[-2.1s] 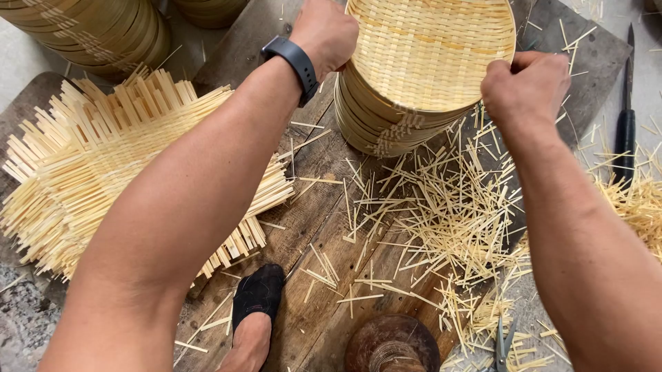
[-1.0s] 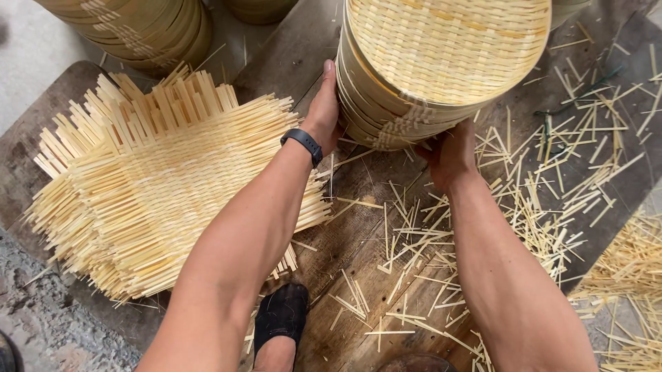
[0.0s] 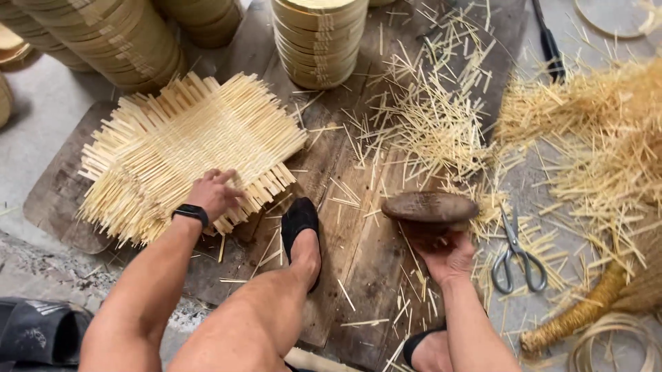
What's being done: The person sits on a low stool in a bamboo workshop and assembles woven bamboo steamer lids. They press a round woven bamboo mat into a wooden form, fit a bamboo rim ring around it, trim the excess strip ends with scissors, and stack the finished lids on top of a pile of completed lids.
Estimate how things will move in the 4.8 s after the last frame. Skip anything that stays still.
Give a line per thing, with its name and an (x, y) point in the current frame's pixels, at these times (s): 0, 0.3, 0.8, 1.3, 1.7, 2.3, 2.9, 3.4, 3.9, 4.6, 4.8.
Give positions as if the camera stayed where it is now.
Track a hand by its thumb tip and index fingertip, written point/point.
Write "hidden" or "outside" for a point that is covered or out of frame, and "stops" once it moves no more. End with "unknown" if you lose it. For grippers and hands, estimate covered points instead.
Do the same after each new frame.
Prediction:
round dark wooden form with knob: (430, 212) (410, 236) (384, 208) hidden hidden hidden hidden hidden hidden hidden hidden
woven bamboo mat: (205, 150) (198, 143) (304, 101) (396, 208) (385, 214) (396, 204) (393, 204) (409, 209) (398, 205) (419, 208) (419, 208)
thin bamboo rim ring: hidden hidden hidden hidden hidden hidden hidden hidden outside (455, 203) (441, 212)
left hand: (234, 205)/(240, 197) (229, 206)/(239, 196) (252, 117)/(250, 116) (338, 269)/(363, 248) (340, 224)/(330, 197) (354, 219)/(342, 195) (356, 221)/(345, 191) (370, 250)/(403, 223) (362, 248)/(396, 220) (390, 154)/(409, 170) (389, 156)/(397, 173)
right hand: (452, 229)/(442, 216) (433, 251)/(437, 242) (455, 228)/(442, 228) (428, 248)/(420, 240) (434, 244)/(441, 237) (403, 233)/(414, 228) (401, 234)/(421, 230) (542, 310)/(546, 316) (548, 350)/(560, 351) (525, 233)/(509, 231) (526, 224)/(500, 217)

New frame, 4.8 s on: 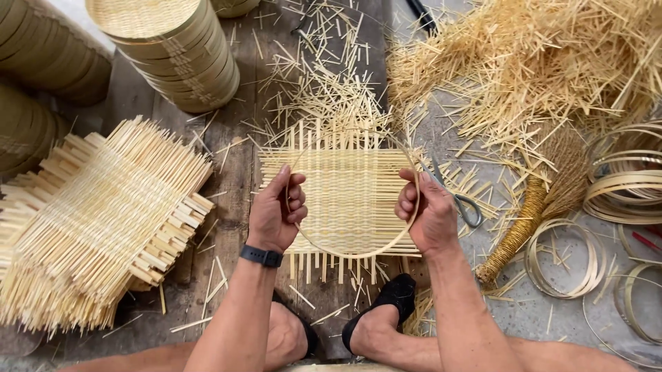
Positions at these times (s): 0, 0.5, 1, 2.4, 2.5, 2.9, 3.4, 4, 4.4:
woven bamboo mat: (339, 198) (339, 198) (339, 198) (339, 198) (339, 198) (339, 198) (339, 198) (339, 198) (326, 188)
thin bamboo rim ring: (352, 196) (350, 191) (316, 170) (330, 196) (328, 202) (319, 209) (321, 212) (321, 207) (329, 205)
left hand: (283, 169)/(298, 180) (285, 178)/(294, 196) (250, 167)/(274, 168) (282, 159)/(290, 175) (274, 168)/(280, 176) (278, 211)/(274, 208) (280, 211)/(276, 209) (280, 210)/(278, 207) (329, 171)/(331, 167)
right hand: (424, 174)/(403, 177) (419, 156)/(413, 175) (323, 242)/(326, 212) (399, 181)/(384, 193) (377, 196)/(380, 188) (364, 203)/(366, 194) (367, 204)/(371, 200) (366, 200)/(370, 196) (306, 259)/(309, 217)

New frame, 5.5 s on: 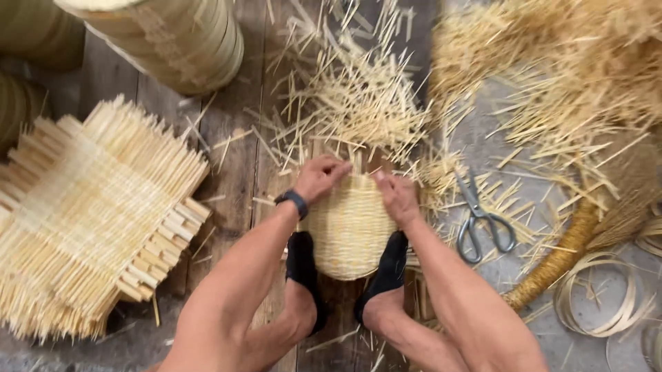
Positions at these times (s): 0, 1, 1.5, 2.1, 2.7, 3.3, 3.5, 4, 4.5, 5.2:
round dark wooden form with knob: hidden (343, 204) (353, 210) stops
woven bamboo mat: (350, 223) (354, 211) (360, 215) (363, 221) (364, 219) (361, 219) stops
grey metal scissors: (478, 215) (454, 203) (445, 249) (406, 205) (419, 211) (403, 203) (408, 205) (407, 212) (401, 200) (404, 195)
left hand: (350, 167)/(345, 170) (372, 224)/(326, 182) (366, 241)/(372, 188) (365, 245)/(371, 192) (380, 236)/(354, 184) (373, 238)/(365, 188) (367, 240)/(369, 191) (375, 232)/(349, 184) (376, 234)/(357, 187) (371, 233)/(344, 183)
right hand: (384, 174)/(381, 186) (456, 238)/(478, 223) (444, 265)/(462, 260) (413, 224)/(435, 209) (426, 220)/(445, 221) (409, 214)/(436, 205) (431, 216)/(439, 213) (424, 229)/(425, 221) (431, 218)/(430, 213) (410, 207)/(425, 201)

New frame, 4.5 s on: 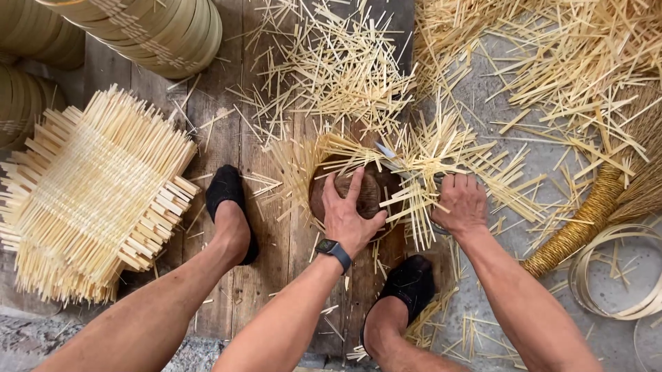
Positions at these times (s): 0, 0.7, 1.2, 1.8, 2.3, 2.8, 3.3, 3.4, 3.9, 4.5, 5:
round dark wooden form with knob: (357, 193) (362, 194) (356, 196) (360, 200) (361, 202) (360, 202) (366, 212) (366, 212) (366, 212) (375, 211) (370, 220)
thin bamboo rim ring: hidden hidden hidden (359, 201) (359, 203) (359, 203) (365, 213) (365, 212) (365, 210) (375, 214) (363, 216)
grey metal scissors: (419, 180) (422, 175) (432, 186) (415, 184) (416, 173) (503, 196) (493, 228) stops
left hand: (383, 215)/(359, 166) (379, 215)/(346, 163) (381, 220)/(364, 166) (374, 228)/(375, 179) (371, 232)/(379, 178) (358, 185)/(330, 179) (384, 164)/(369, 164) (387, 164)/(368, 164) (319, 185)/(317, 192) (337, 224)/(334, 221) (333, 211)/(334, 200)
right hand: (453, 199)/(452, 192) (429, 187)/(446, 180) (459, 188)/(465, 185) (443, 195)/(447, 179) (444, 200)/(446, 181) (492, 216)/(523, 220) (407, 212)/(410, 217) (407, 212)/(409, 216) (547, 164)/(561, 153) (404, 247)/(398, 249) (373, 249)/(423, 191)

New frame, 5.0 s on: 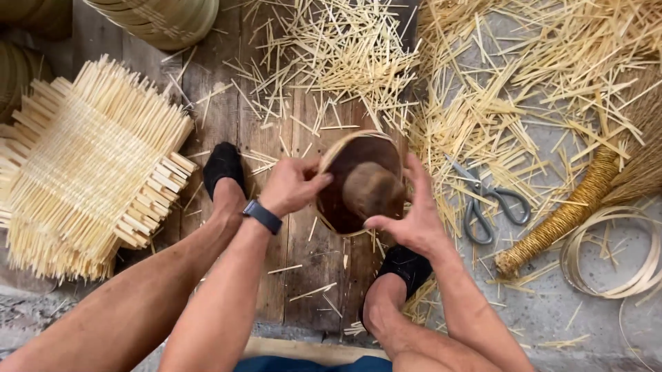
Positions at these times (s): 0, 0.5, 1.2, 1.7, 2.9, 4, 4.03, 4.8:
round dark wooden form with knob: (365, 186) (408, 191) (447, 206) (395, 214) (387, 196) hidden hidden hidden
woven bamboo mat: hidden (343, 170) (338, 121) outside hidden hidden hidden hidden
thin bamboo rim ring: (359, 183) (343, 170) (338, 121) outside hidden hidden hidden hidden
woven bamboo mat: (95, 160) (95, 160) (95, 160) (95, 160) (62, 202) (327, 173) (334, 180) (360, 172)
left hand: (329, 178)/(329, 169) (294, 144)/(300, 160) (320, 173)/(333, 158) outside (178, 222)/(178, 197) (362, 239)/(368, 226) (368, 246)/(374, 232) (333, 202)/(312, 174)
right hand: (369, 213)/(417, 155) (441, 189)/(423, 181) (480, 211)/(458, 186) (412, 211)/(412, 189) (413, 206)/(412, 187) (476, 178)/(442, 164) (466, 182)/(438, 170) (390, 206)/(406, 190)

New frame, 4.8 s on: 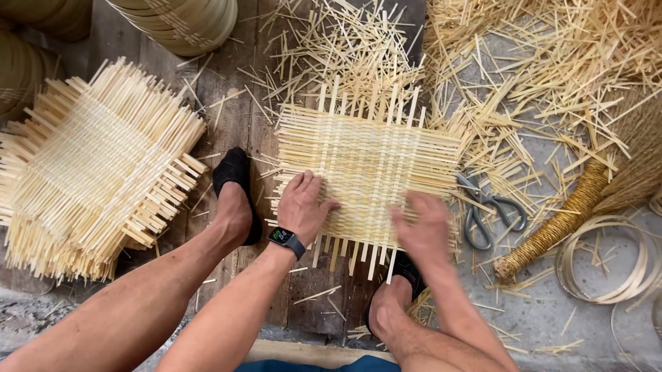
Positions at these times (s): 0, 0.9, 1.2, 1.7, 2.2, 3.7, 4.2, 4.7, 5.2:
thin bamboo rim ring: (608, 260) (608, 260) outside outside (450, 175) (367, 170) (367, 185) stops
left hand: (337, 205)/(319, 177) (354, 247)/(376, 202) (348, 253)/(371, 202) (367, 241)/(376, 193) (399, 175)/(417, 159) (315, 138)/(317, 140) (318, 171)/(316, 163) (322, 178)/(317, 174) (324, 180)/(320, 176)
right hand: (392, 211)/(407, 196) (582, 300)/(590, 298) (571, 314)/(588, 306) (613, 290)/(624, 285) (430, 174)/(450, 143) (432, 175)/(438, 168) (420, 183)/(425, 177) stops

